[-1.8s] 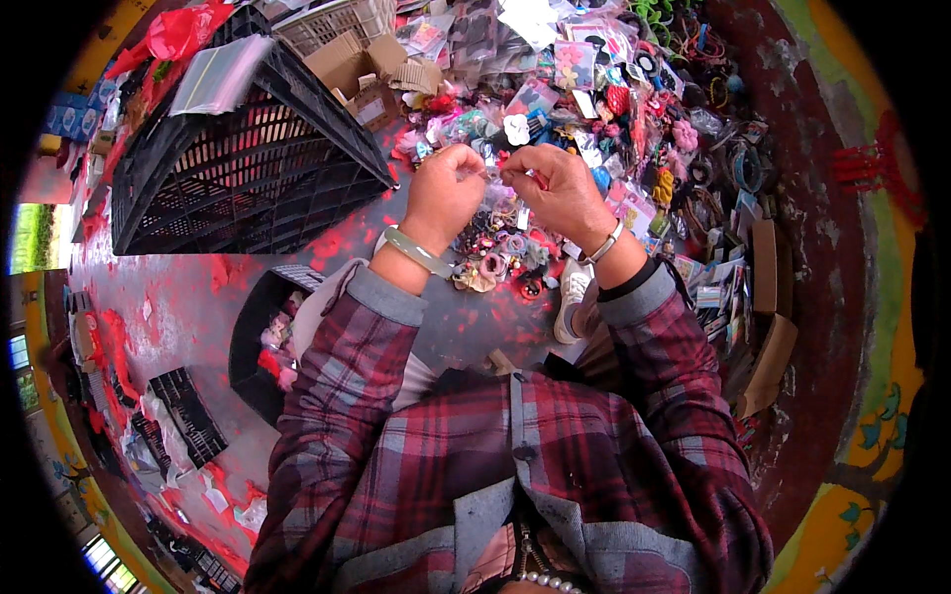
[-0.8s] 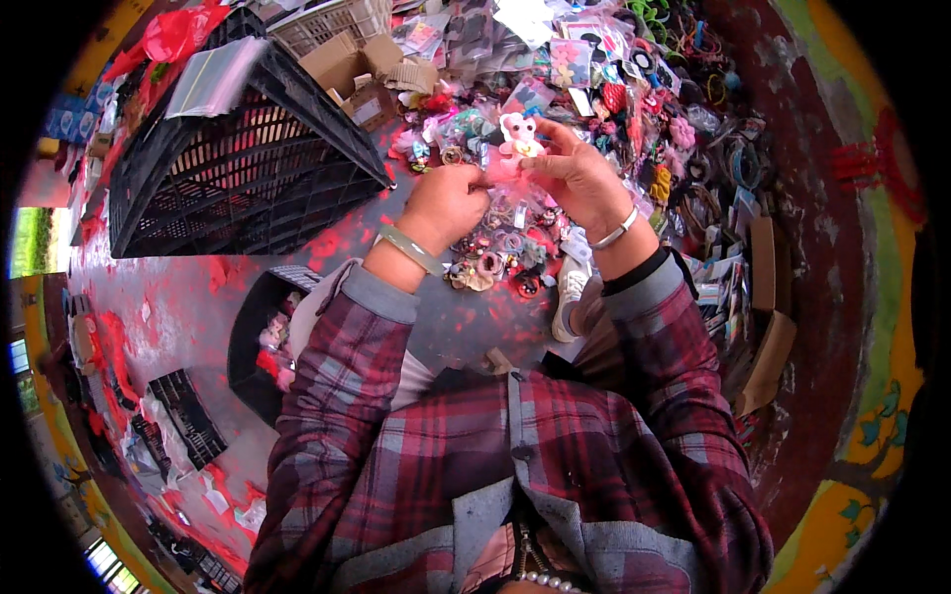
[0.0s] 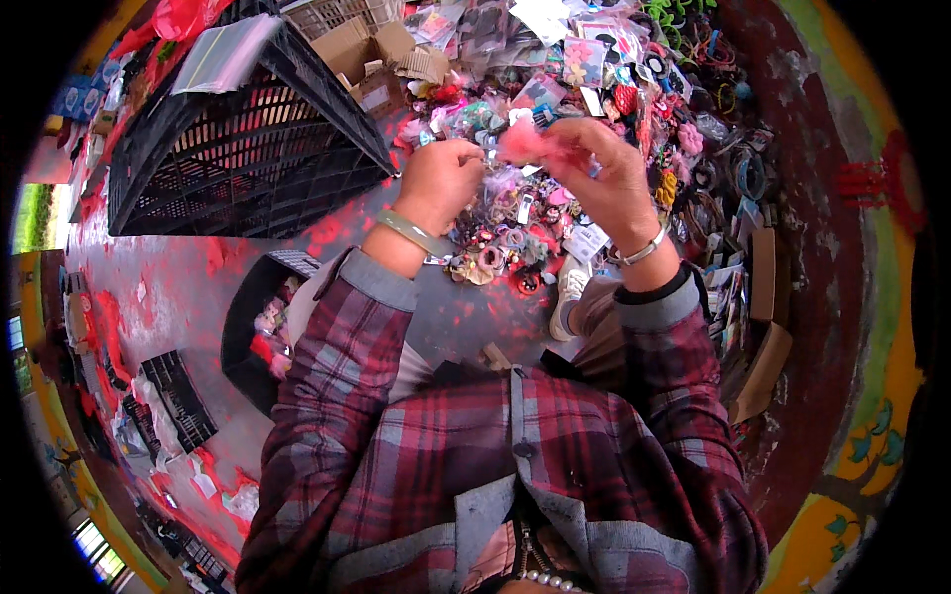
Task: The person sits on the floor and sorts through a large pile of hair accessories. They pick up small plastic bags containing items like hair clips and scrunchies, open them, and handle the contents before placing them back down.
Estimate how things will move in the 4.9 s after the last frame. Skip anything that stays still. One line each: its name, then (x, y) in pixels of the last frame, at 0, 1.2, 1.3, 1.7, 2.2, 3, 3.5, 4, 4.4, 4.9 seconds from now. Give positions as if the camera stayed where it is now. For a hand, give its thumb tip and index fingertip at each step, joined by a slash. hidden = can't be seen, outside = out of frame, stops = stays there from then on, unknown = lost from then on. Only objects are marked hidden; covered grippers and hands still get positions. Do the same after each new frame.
pink teddy bear hair accessory with tulle skirt: (529, 144) (524, 169) (529, 173) (523, 170) (529, 172) (532, 193) (529, 164) (514, 152) (500, 140) (500, 138)
small clear plastic bag: (501, 181) (514, 178) (520, 175) (522, 177) (524, 182) (529, 194) (513, 173) (500, 143) (489, 127) (491, 127)
left hand: (479, 163)/(482, 158) (503, 170)/(503, 176) (507, 174)/(507, 177) (523, 189)/(534, 170) (516, 190)/(525, 171) (519, 174)/(530, 178) (459, 117)/(475, 105) (468, 116)/(495, 106) (490, 133)/(497, 113) (492, 138)/(509, 129)
right hand: (552, 161)/(553, 133) (529, 179)/(535, 155) (530, 184)/(537, 160) (533, 189)/(540, 174) (550, 181)/(541, 168) (551, 195)/(543, 181) (552, 171)/(536, 165) (535, 155)/(523, 146) (527, 151)/(522, 150) (508, 170)/(523, 129)

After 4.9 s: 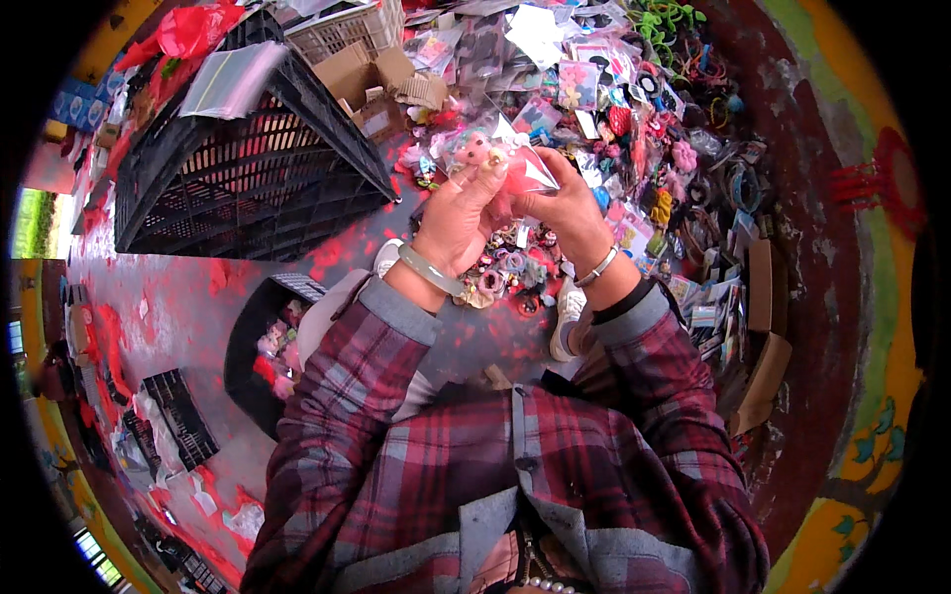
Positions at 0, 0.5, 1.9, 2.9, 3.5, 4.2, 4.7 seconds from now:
pink teddy bear hair accessory with tulle skirt: (499, 166) (513, 163) hidden (527, 205) (537, 204) (521, 202) (509, 213)
small clear plastic bag: (490, 156) (503, 159) (528, 205) (526, 208) (535, 207) (519, 206) (509, 215)
left hand: (492, 167)/(508, 157) (508, 176)/(523, 164) (528, 212)/(529, 181) (498, 173)/(505, 166) (489, 167)/(507, 163) (488, 174)/(503, 169) (507, 193)/(522, 189)
right hand: (507, 198)/(521, 157) (513, 186)/(525, 162) (545, 214)/(539, 205) (547, 173)/(543, 167) (557, 160)/(546, 163) (542, 169)/(541, 156) (521, 203)/(519, 194)

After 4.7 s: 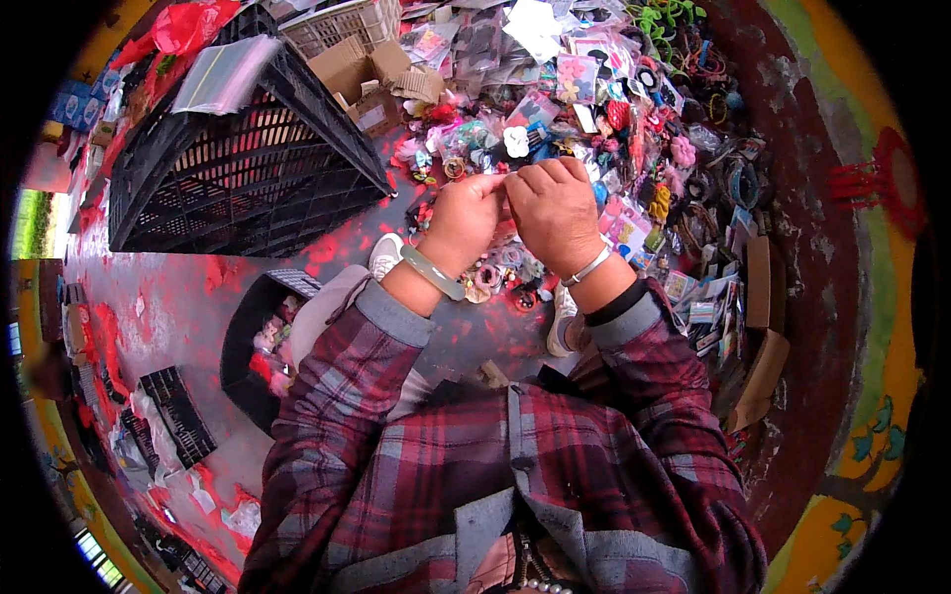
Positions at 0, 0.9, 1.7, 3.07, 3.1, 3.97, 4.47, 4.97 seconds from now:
pink teddy bear hair accessory with tulle skirt: (505, 208) (510, 203) (510, 205) (485, 169) (486, 170) (483, 172) (480, 176) (478, 168)
small clear plastic bag: (505, 211) (510, 203) (512, 203) (491, 171) (492, 171) (490, 171) (486, 174) (484, 164)
left hand: (503, 188)/(518, 184) (492, 177)/(507, 172) (493, 178)/(504, 177) (432, 146)/(448, 140) (435, 146)/(451, 141) (432, 144)/(451, 142) (436, 146)/(453, 143) (437, 137)/(455, 136)
right hand: (517, 198)/(515, 189) (535, 173)/(535, 165) (548, 161)/(554, 159) (552, 175)/(553, 160) (550, 173)/(551, 161) (551, 168)/(548, 162) (559, 144)/(545, 160) (568, 158)/(556, 137)

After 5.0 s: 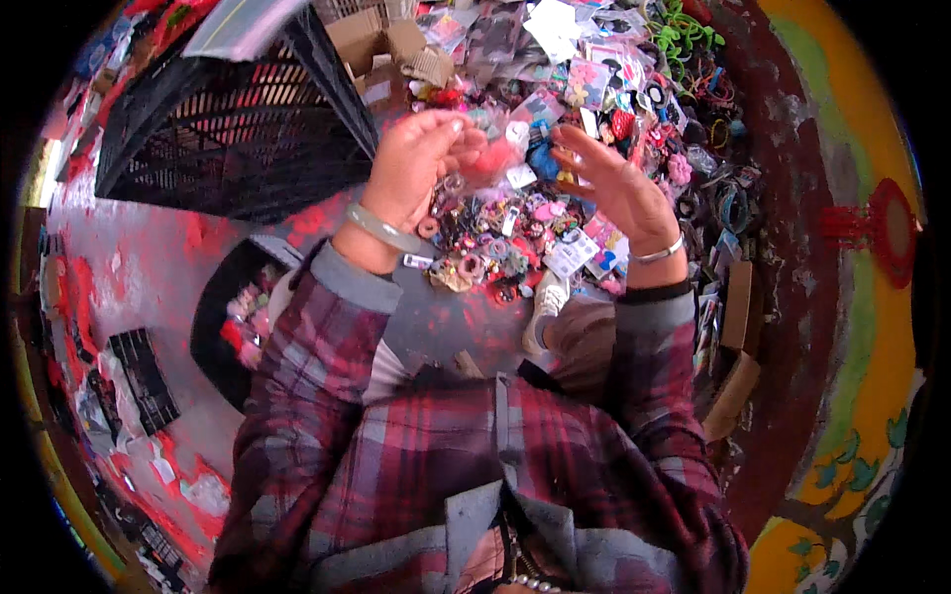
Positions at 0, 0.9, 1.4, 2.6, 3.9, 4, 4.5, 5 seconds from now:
pink teddy bear hair accessory with tulle skirt: (489, 157) (503, 178) (511, 185) (512, 203) (507, 204) (508, 202) (507, 212) (498, 220)
small clear plastic bag: (495, 154) (505, 175) (511, 186) (509, 214) (505, 217) (506, 215) (505, 217) (493, 227)
left hand: (453, 121)/(470, 122) (471, 138)/(487, 139) (471, 138)/(487, 140) (481, 149)/(498, 136) (490, 150)/(496, 128) (491, 149)/(499, 127) (502, 184)/(520, 163) (490, 173)/(505, 156)
right hand: (577, 160)/(566, 138) (539, 175)/(534, 153) (548, 164)/(537, 156) (557, 164)/(548, 149) (564, 164)/(559, 164) (564, 164)/(559, 164) (519, 200)/(518, 190) (534, 202)/(537, 202)

